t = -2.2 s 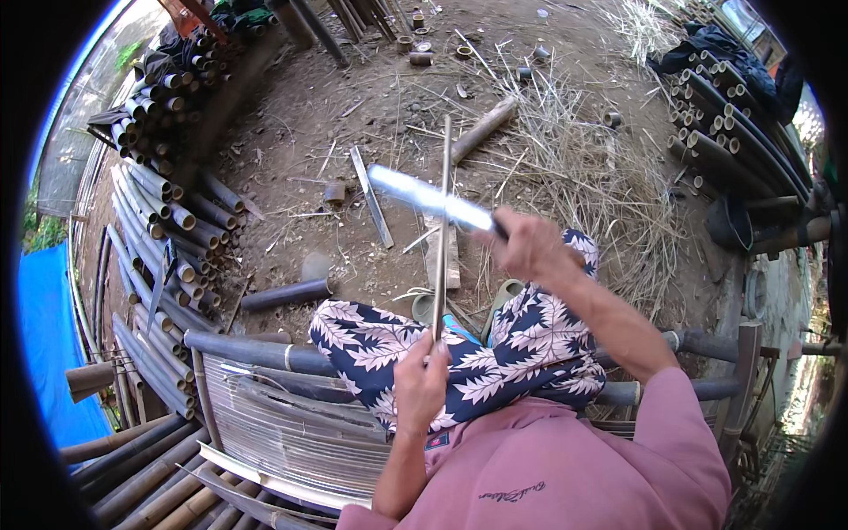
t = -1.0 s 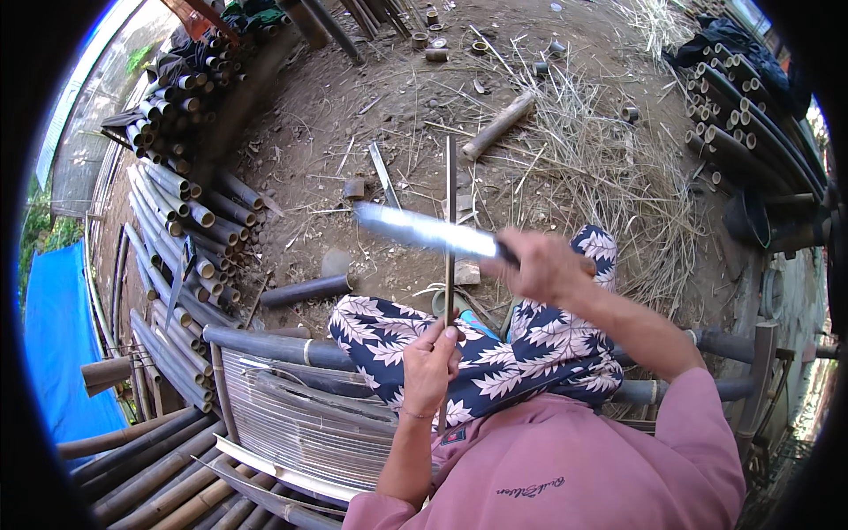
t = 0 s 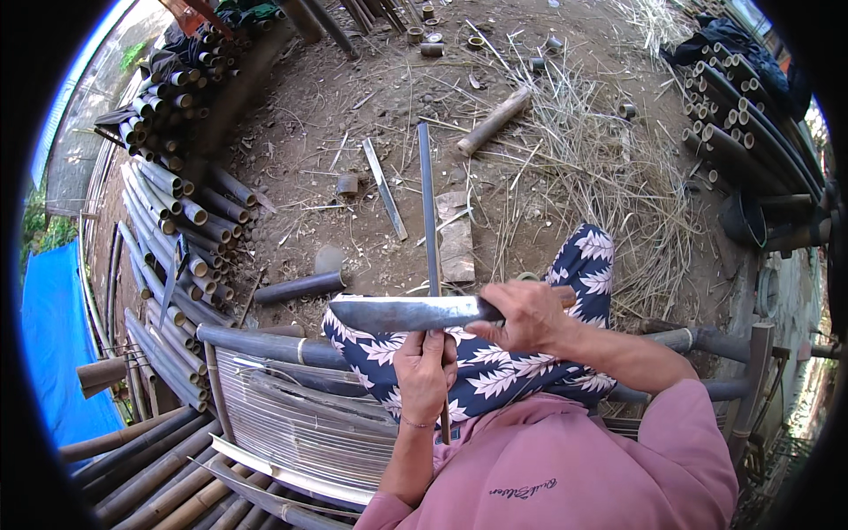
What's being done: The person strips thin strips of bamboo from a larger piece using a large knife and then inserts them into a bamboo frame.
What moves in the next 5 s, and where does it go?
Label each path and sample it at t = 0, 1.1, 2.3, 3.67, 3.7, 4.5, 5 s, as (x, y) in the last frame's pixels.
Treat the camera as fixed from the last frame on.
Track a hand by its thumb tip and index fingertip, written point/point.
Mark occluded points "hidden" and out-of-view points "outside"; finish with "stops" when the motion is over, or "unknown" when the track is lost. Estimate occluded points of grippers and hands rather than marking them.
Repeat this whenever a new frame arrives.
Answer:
large knife with wooden handle: (444, 311) (477, 178) (477, 186) (472, 198) (471, 203) (457, 228) (548, 187)
thin bamboo strip: (433, 272) (461, 309) (454, 313) (423, 255) (423, 255) (419, 248) (403, 204)
left hand: (435, 327)/(439, 303) (444, 364)/(458, 337) (447, 374)/(462, 361) (428, 246)/(436, 255) (426, 244)/(434, 253) (424, 237)/(431, 248) (411, 191)/(416, 186)
right hand: (467, 333)/(488, 299) (500, 205)/(524, 203) (511, 219)/(535, 220) (489, 217)/(492, 206) (485, 220)/(490, 212) (471, 236)/(476, 232) (553, 218)/(559, 226)

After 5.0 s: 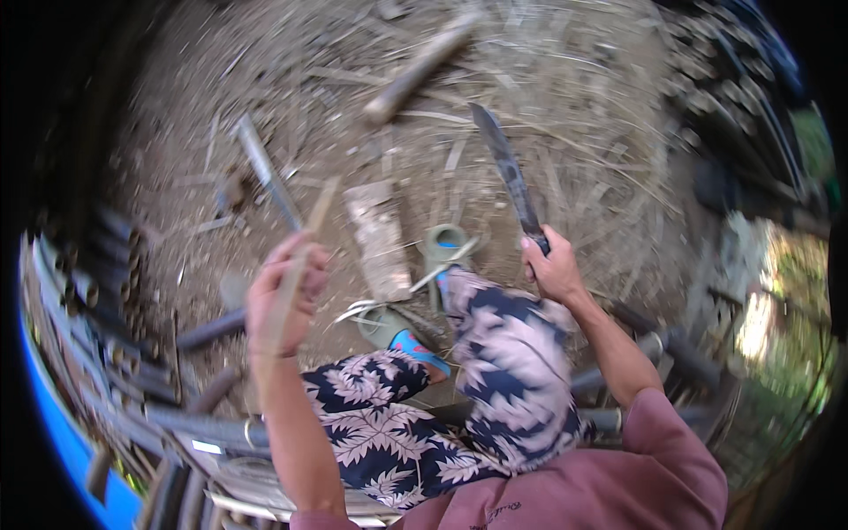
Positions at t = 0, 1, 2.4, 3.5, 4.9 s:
large knife with wooden handle: (514, 185) (638, 497) (582, 483) (556, 506) (570, 502)
thin bamboo strip: (292, 278) (678, 472) (636, 451) (653, 460) (642, 454)
left hand: (298, 257)/(306, 231) (656, 492)/(643, 488) (624, 460)/(615, 451) (690, 449)/(671, 451) (652, 459)/(683, 453)
right hand: (521, 240)/(528, 248) (616, 506)/(609, 502) (548, 487)/(563, 497) (526, 528)/(539, 508) (612, 454)/(602, 445)

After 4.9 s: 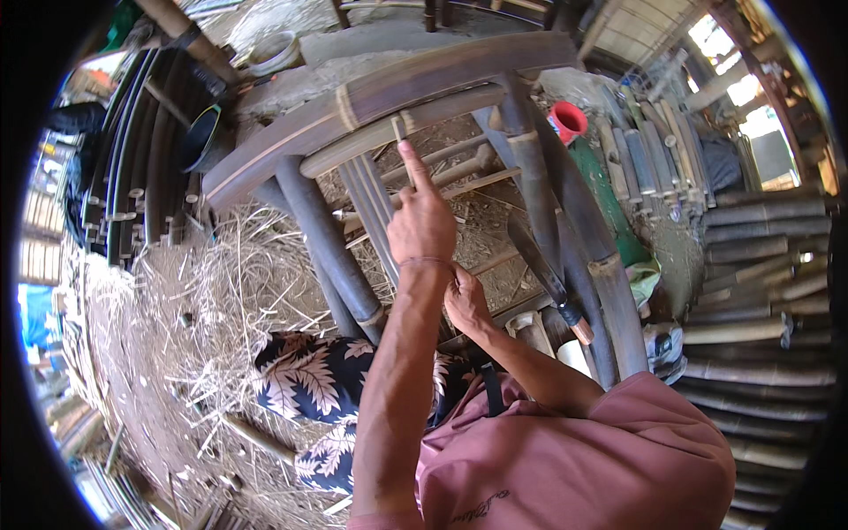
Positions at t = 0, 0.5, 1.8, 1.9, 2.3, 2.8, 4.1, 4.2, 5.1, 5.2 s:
large knife with wooden handle: (547, 278) (544, 265) (385, 247) (275, 303) (262, 458) (297, 451) (315, 501) (327, 507) (341, 516) (341, 515)
bamboo slat with dark skin: hidden hidden (346, 498) (346, 498) (346, 498) (346, 500) (331, 518) (339, 524) stops
left hand: (425, 200)/(394, 145) (390, 221)/(363, 194) (289, 400)/(266, 407) (306, 453)/(304, 454) (387, 466)/(397, 468) (375, 464)/(379, 461) (346, 509)/(334, 518) (350, 504)/(338, 516) (350, 502)/(343, 508) (350, 502)/(343, 508)
right hand: (441, 264)/(437, 277) (554, 306)/(561, 276) (398, 299)/(379, 281) (295, 337)/(280, 313) (274, 463)/(275, 454) (313, 464)/(314, 450) (335, 497)/(319, 490) (343, 500)/(335, 491) (350, 505)/(342, 496) (350, 504)/(343, 496)

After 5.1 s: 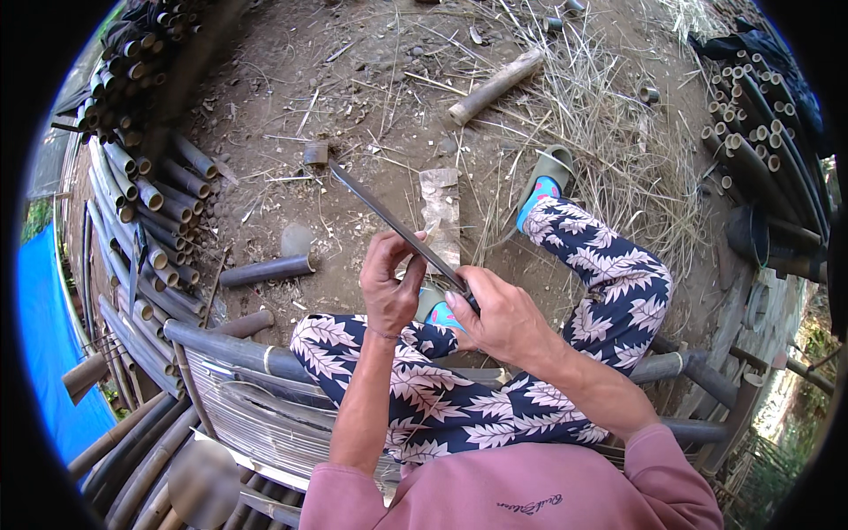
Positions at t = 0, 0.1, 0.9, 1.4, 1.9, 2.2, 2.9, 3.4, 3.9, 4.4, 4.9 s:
large knife with wooden handle: (411, 241) (413, 240) (436, 237) (421, 223) (496, 233) (458, 226) (428, 233) (420, 226) (422, 234) (394, 220) (385, 237)
bamboo slat with dark skin: (413, 258) (416, 258) (405, 165) (412, 185) (394, 219) (422, 227) (418, 248) (413, 244) (418, 217) (400, 216) (427, 185)
left hand: (423, 257)/(416, 239) (423, 257)/(417, 239) (422, 131)/(403, 131) (405, 143)/(390, 152) (395, 219)/(379, 200) (435, 234)/(424, 211) (439, 257)/(419, 239) (435, 255)/(417, 235) (426, 135)/(414, 126) (367, 237)/(389, 266) (377, 261)/(397, 279)
right hand: (452, 300)/(467, 282) (453, 298)/(466, 283) (442, 233)/(453, 225) (441, 245)/(456, 238) (506, 281)/(513, 275) (484, 287)/(479, 264) (461, 288)/(471, 289) (460, 281)/(469, 281) (450, 268)/(463, 270) (435, 257)/(448, 256) (432, 271)/(441, 269)

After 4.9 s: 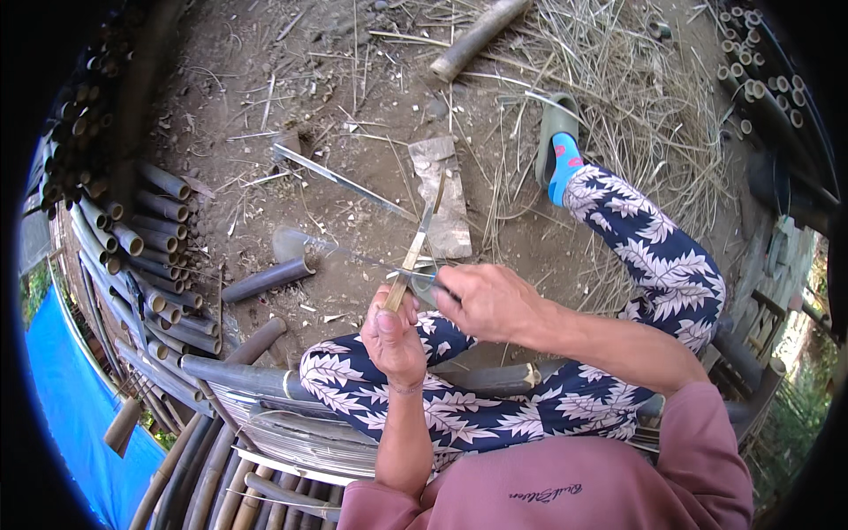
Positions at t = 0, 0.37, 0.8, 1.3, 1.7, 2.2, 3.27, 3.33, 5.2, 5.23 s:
large knife with wooden handle: (378, 262) (365, 283) (412, 237) (408, 229) (418, 217) (416, 225) (455, 151) (453, 158) (718, 75) (721, 93)
bamboo slat with dark skin: (413, 254) (404, 256) (412, 255) (406, 249) (405, 248) (396, 250) (449, 297) (450, 299) (490, 403) (470, 405)
left hand: (372, 315)/(401, 319) (361, 321)/(392, 332) (375, 321)/(397, 332) (359, 320)/(391, 334) (341, 328)/(381, 336) (325, 330)/(368, 340) (452, 343)/(463, 331) (460, 337)/(467, 323) (464, 490)/(482, 481) (458, 483)/(474, 473)
right hand: (441, 296)/(451, 290) (437, 296)/(449, 289) (450, 258)/(458, 253) (452, 251)/(458, 246) (455, 236)/(462, 233) (452, 241)/(457, 235) (502, 192)/(502, 157) (508, 203)/(512, 162) (715, 158)/(678, 153) (712, 198)/(675, 174)

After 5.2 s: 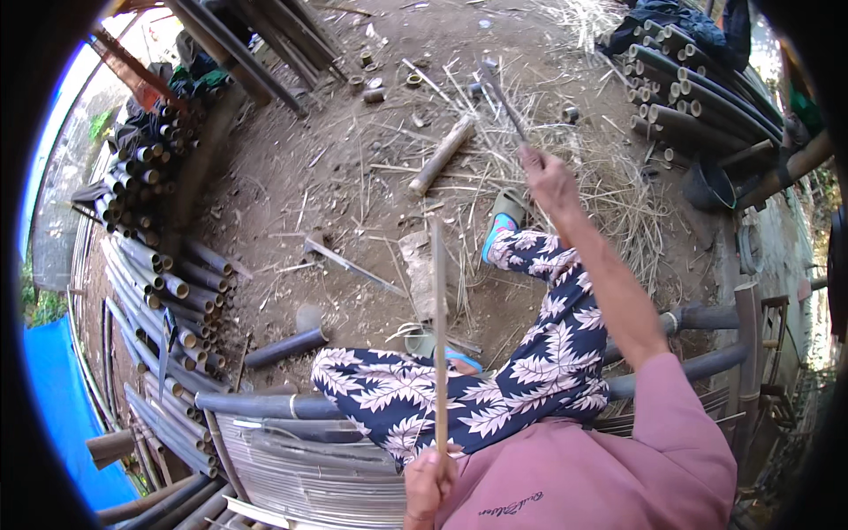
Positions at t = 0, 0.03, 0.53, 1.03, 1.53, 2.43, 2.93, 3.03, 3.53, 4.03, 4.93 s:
large knife with wooden handle: (510, 117) (501, 122) (422, 289) (469, 131) (430, 255) (451, 217) (420, 326) (422, 286) (416, 343) (456, 154) (415, 295)
bamboo slat with dark skin: (440, 344) (424, 344) (416, 274) (423, 322) (425, 290) (437, 360) (404, 315) (415, 322) (398, 305) (426, 352) (407, 336)
left hand: (432, 445)/(451, 442) (425, 433)/(441, 428) (425, 344)/(438, 332) (439, 422)/(448, 405) (438, 370)/(442, 359) (424, 373)/(439, 349) (418, 363)/(427, 362) (426, 375)/(432, 368) (403, 358)/(416, 341) (424, 408)/(437, 384) (402, 381)/(416, 358)
right hand: (520, 154)/(522, 171) (513, 167)/(514, 178) (448, 314)/(466, 294) (489, 176)/(506, 190) (451, 275)/(474, 263) (433, 243)/(440, 253) (440, 340)/(461, 317) (442, 305)/(464, 291) (442, 350)/(458, 320) (474, 199)/(492, 210) (445, 313)/(462, 290)

